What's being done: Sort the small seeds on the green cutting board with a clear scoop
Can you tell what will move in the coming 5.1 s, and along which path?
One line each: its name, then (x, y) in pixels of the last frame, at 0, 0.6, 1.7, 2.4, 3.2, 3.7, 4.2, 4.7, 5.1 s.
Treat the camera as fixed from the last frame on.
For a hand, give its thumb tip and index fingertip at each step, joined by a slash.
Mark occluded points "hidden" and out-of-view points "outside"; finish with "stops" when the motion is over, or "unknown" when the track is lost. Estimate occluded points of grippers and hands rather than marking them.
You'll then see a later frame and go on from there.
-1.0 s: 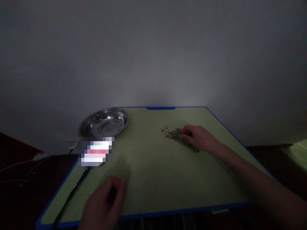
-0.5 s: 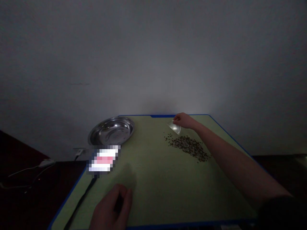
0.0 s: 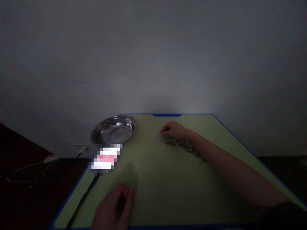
clear semicircular plastic scoop: (166, 138) (173, 154) (182, 166) (179, 185) (161, 181) (172, 208) (175, 198) (175, 170) (149, 175)
pile of small dark seeds: (185, 146) (185, 158) (189, 148) (192, 149) stops
left hand: (133, 190)/(129, 204) (132, 189)/(128, 202) (134, 190)/(132, 198) stops
right hand: (161, 134)/(161, 133) (172, 150)/(171, 152) (178, 161)/(176, 163) (175, 178)/(174, 179) (158, 174)/(156, 175) (167, 201)/(165, 203) (175, 192)/(173, 196) (176, 166)/(178, 169) (149, 165)/(156, 171)

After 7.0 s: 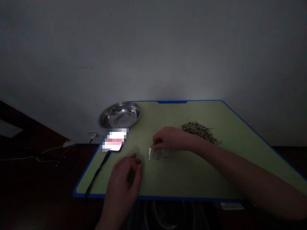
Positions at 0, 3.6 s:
clear semicircular plastic scoop: (160, 153) (167, 126)
pile of small dark seeds: (199, 132) (191, 134)
right hand: (154, 149)/(156, 148) (163, 123)/(162, 120)

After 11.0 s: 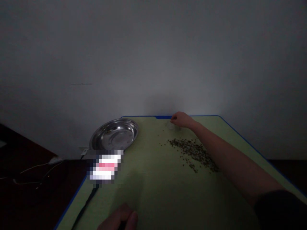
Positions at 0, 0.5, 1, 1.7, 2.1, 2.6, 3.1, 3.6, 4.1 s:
clear semicircular plastic scoop: (174, 126) (163, 143) (171, 150) (194, 171) (209, 178) (193, 169) (173, 169) (180, 214) outside
pile of small dark seeds: (194, 153) (190, 154) (194, 163) (190, 151) (200, 158) stops
right hand: (169, 122)/(169, 120) (158, 138)/(158, 138) (168, 145)/(166, 147) (186, 164)/(185, 168) (202, 169)/(200, 174) (187, 160)/(187, 164) (169, 162)/(169, 164) (173, 204)/(172, 207) (173, 226)/outside

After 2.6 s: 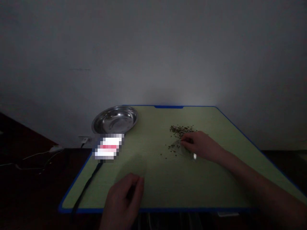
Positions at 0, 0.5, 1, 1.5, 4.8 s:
clear semicircular plastic scoop: (187, 150) (168, 150) (173, 184) (173, 199) (220, 146)
left hand: (141, 180)/(140, 195) (141, 179)/(141, 193) (142, 178)/(140, 193) (142, 179)/(140, 195) (142, 165)/(134, 184)
right hand: (181, 142)/(182, 146) (165, 144)/(165, 147) (167, 176)/(167, 179) (167, 191)/(167, 196) (216, 140)/(218, 145)

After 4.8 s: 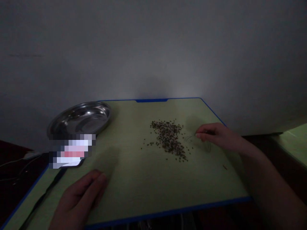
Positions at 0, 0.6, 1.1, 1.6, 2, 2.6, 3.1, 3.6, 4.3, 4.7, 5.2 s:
clear semicircular plastic scoop: (199, 141) (194, 155) (196, 153) (193, 156) (186, 160) (191, 167) (171, 186) (163, 197) (183, 163) (178, 163) (164, 146)
pile of small dark seeds: (169, 137) (169, 137) (169, 137) (169, 137) (169, 137) (169, 137) (169, 137) (169, 137) (169, 137) (169, 137) (159, 137)
right hand: (195, 135)/(198, 140) (189, 149)/(192, 152) (190, 147)/(192, 150) (185, 148)/(189, 151) (178, 150)/(182, 154) (186, 156)/(189, 161) (168, 173)/(171, 178) (160, 185)/(164, 190) (177, 154)/(181, 159) (173, 152)/(178, 158) (160, 139)/(164, 143)

